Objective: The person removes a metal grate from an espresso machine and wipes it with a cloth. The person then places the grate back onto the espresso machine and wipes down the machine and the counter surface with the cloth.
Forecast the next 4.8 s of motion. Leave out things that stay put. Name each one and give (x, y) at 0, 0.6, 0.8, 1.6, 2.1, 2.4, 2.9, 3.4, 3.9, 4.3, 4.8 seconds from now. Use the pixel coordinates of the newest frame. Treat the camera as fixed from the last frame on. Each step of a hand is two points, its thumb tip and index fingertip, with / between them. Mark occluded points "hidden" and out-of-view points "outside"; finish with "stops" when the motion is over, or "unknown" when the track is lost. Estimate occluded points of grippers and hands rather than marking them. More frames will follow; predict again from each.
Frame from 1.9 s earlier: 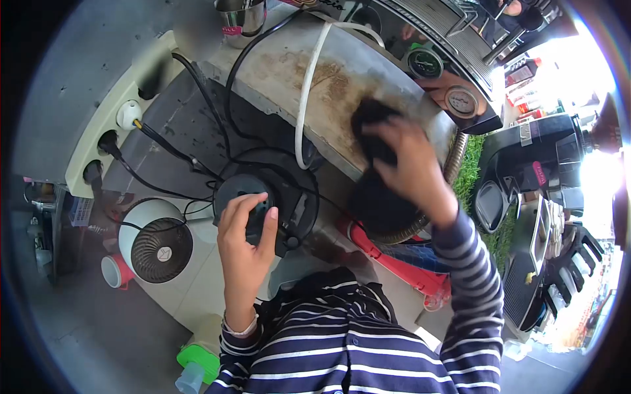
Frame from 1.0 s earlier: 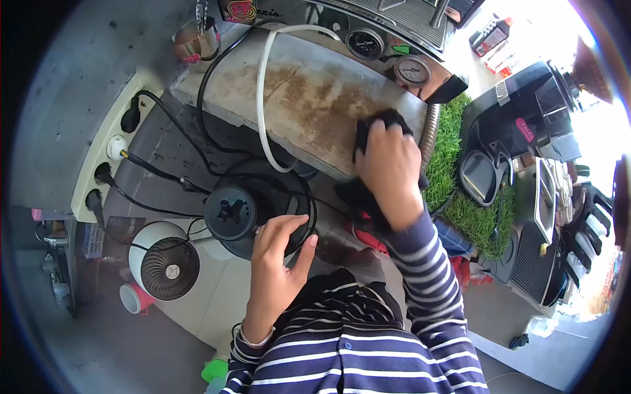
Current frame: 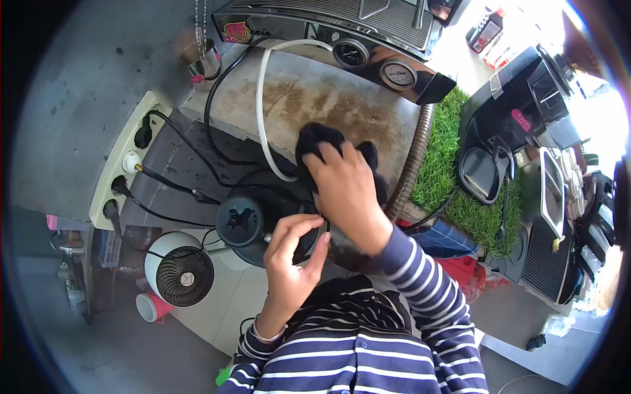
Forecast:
black cloth: (330, 156) (360, 172) (363, 166) (343, 149) (331, 177) (348, 184) (372, 169) (365, 163) (358, 165) (359, 154) (349, 162)
left hand: (322, 233)/(318, 221) (292, 235)/(289, 235) (306, 238)/(302, 239) (300, 200)/(302, 200) (236, 221)/(241, 212) (238, 233)/(245, 226) (281, 249)/(285, 241) (293, 254)/(286, 246) (306, 247)/(295, 240) (295, 256)/(280, 283) (302, 244)/(296, 253)
right hand: (321, 183)/(313, 162) (365, 132)/(367, 132) (362, 131)/(369, 122) (330, 167)/(328, 159) (302, 193)/(301, 172) (326, 211)/(323, 193) (371, 126)/(376, 114) (360, 140)/(358, 113) (358, 153)/(353, 124) (356, 136)/(351, 108) (347, 151)/(340, 125)

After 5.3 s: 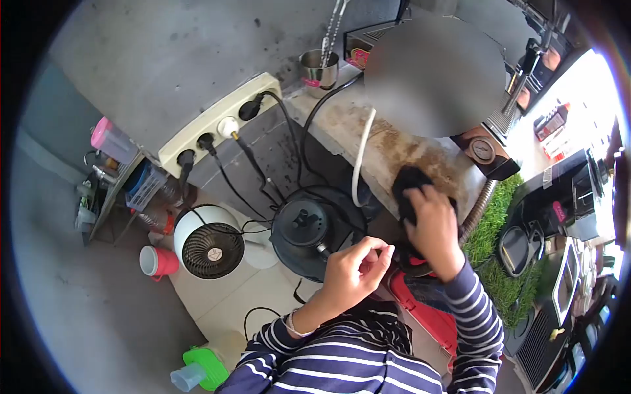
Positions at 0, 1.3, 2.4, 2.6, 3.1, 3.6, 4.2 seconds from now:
black cloth: (414, 202) (451, 293) (449, 373) outside (494, 332) (499, 307) (478, 301)
blue checked cloth: (427, 293) (427, 293) (428, 293) (425, 300) (424, 265) (421, 280) (428, 280)
left hand: (388, 249)/(384, 249) (458, 300)/(445, 251) (440, 309)/(438, 302) (441, 308)/(439, 308) (430, 304)/(432, 297) (430, 297)/(426, 299) (431, 295)/(434, 295)
right hand: (410, 221)/(411, 197) (427, 324)/(446, 294) (452, 389)/(465, 372) outside (478, 347)/(505, 331) (478, 319)/(500, 299) (469, 311)/(485, 293)

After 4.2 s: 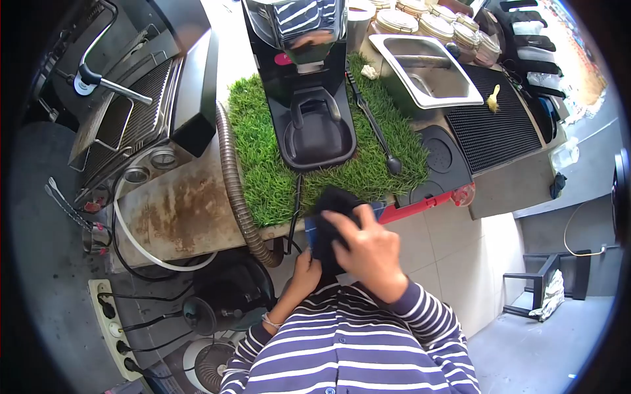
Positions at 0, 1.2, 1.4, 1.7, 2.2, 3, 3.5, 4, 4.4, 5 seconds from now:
black cloth: (335, 227) (329, 227) (355, 229) (409, 272) (516, 192) (552, 146) (551, 139) (565, 154) (569, 166) (566, 175)
blue checked cloth: (313, 232) (364, 216) (317, 230) (344, 221) stops
pale-handled brush: (494, 98) (494, 98) (494, 98) (494, 98) (494, 98) (494, 98) (504, 96) (525, 109) stops
left hand: (317, 250)/(322, 243) (319, 243)/(323, 242) (316, 240)/(319, 242) (331, 270)/(322, 262) (504, 219)/(500, 186) (560, 166)/(555, 147) (546, 140)/(551, 134) (561, 147)/(561, 145) (566, 156)/(562, 153) (569, 172)/(559, 161)
right hand: (341, 241)/(329, 215) (326, 257)/(317, 228) (359, 245)/(357, 215) (418, 283)/(406, 261) (533, 221)/(541, 171) (566, 157)/(561, 132) (521, 102)/(519, 97) (548, 134)/(547, 122) (572, 159)/(572, 154) (577, 156)/(574, 152)

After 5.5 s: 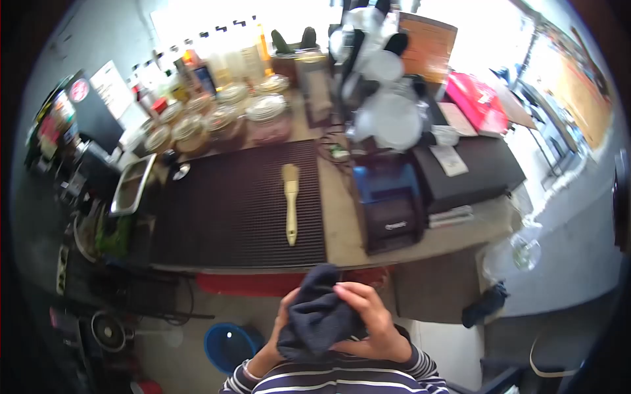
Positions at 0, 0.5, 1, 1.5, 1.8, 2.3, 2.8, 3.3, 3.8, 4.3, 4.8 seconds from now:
black cloth: (317, 315) (367, 316) (312, 304) (146, 289) (141, 288) (137, 293) (138, 293) (138, 293) (161, 326) outside outside
coffee tamper with black handle: (176, 166) (176, 166) (176, 166) (176, 166) (170, 164) (118, 241) (129, 240) stops
left hand: (316, 336)/(303, 287) (372, 332)/(365, 274) (313, 330)/(294, 270) (142, 293)/(140, 276) (141, 298)/(136, 274) (139, 304)/(136, 274) (141, 306)/(134, 277) (141, 303)/(136, 273) (166, 342)/(152, 305) outside/(196, 388) outside
right hand: (326, 346)/(337, 287) (370, 346)/(405, 298) (315, 318)/(322, 297) (153, 163)/(156, 141) (160, 163)/(158, 149) (106, 245)/(99, 224) (118, 244)/(110, 226) (119, 251)/(110, 225) (166, 341)/(155, 303) outside/(196, 385) outside

